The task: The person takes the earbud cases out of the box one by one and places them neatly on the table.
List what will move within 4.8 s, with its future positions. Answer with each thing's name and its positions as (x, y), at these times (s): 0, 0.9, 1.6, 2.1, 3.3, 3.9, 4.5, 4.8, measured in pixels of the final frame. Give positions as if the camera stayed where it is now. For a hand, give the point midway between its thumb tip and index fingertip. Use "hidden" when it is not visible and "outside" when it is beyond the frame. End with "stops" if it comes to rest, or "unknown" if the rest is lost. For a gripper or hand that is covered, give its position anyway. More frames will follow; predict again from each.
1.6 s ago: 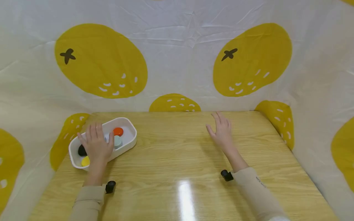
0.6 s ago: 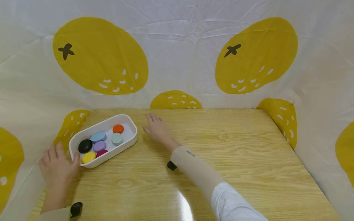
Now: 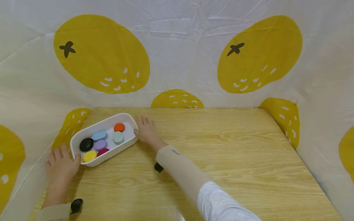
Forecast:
white plastic box: (105, 139) (113, 142) (127, 146) (138, 151) (149, 158) stops
mint green earbud case: (118, 138) (118, 138) (118, 138) (118, 138) (118, 138) (118, 138) (158, 163) (158, 163)
left hand: (67, 150) (78, 146) (95, 145) (105, 147) (116, 154) stops
right hand: (133, 123) (140, 132) (155, 142) (166, 149) (179, 156) (156, 165) (155, 168) (155, 168)

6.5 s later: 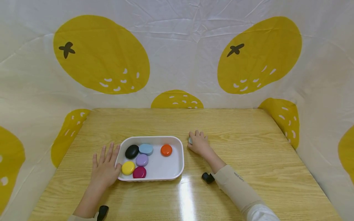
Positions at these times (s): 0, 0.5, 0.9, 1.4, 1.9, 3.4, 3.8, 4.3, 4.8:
orange earbud case: (166, 150) (166, 150) (166, 150) (165, 149) (164, 149) (203, 135) (207, 141) stops
right hand: (189, 142) (179, 133) (161, 145) (157, 153) (159, 156) (199, 137) (204, 141) (205, 143) (200, 136)

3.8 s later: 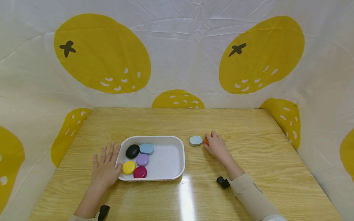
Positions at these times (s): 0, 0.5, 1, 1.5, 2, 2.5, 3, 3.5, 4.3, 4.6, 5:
magenta earbud case: (141, 173) (141, 173) (141, 173) (141, 173) (141, 173) (140, 173) (142, 172) (146, 168) (201, 136) (217, 136) (226, 142)
right hand: (205, 141) (206, 143) (201, 137) (162, 149) (141, 173) (135, 179) (136, 177) (142, 174) (197, 137) (213, 137) (223, 142)

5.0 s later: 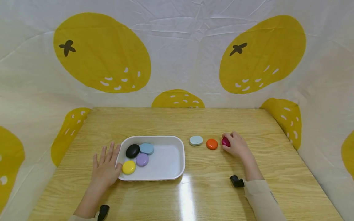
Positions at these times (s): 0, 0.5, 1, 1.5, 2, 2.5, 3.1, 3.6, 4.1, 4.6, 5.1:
lavender earbud case: (142, 160) (142, 160) (142, 160) (142, 160) (142, 160) hidden hidden hidden (180, 135) (224, 131) (243, 141)
right hand: (223, 142) (224, 144) (211, 132) (166, 139) (140, 160) (135, 169) (136, 165) (144, 161) (175, 138) (221, 132) (241, 142)

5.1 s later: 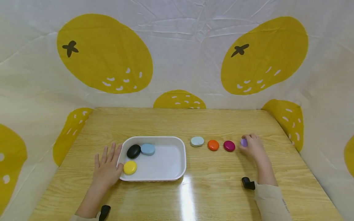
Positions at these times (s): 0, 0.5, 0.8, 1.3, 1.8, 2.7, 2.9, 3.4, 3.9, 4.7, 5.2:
light blue earbud case: (148, 149) (148, 149) (148, 149) (148, 149) (148, 149) (148, 149) (146, 146) (150, 148) (159, 146) (196, 153) (197, 156)
right hand: (242, 143) (242, 146) (241, 144) (210, 127) (166, 134) (142, 156) (142, 156) (143, 154) (155, 152) (192, 157) (194, 160)

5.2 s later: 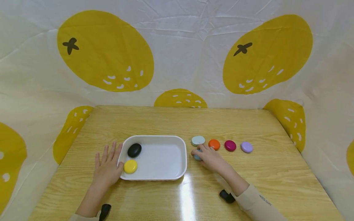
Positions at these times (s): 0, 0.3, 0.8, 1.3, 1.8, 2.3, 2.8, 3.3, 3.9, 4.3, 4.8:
yellow earbud case: (131, 166) (131, 166) (131, 166) (131, 166) (131, 166) (130, 167) (136, 170) (144, 160) (181, 144) (210, 146) (217, 157)
right hand: (195, 160) (195, 159) (172, 153) (147, 157) (137, 167) (132, 171) (135, 173) (140, 164) (177, 148) (205, 149) (214, 159)

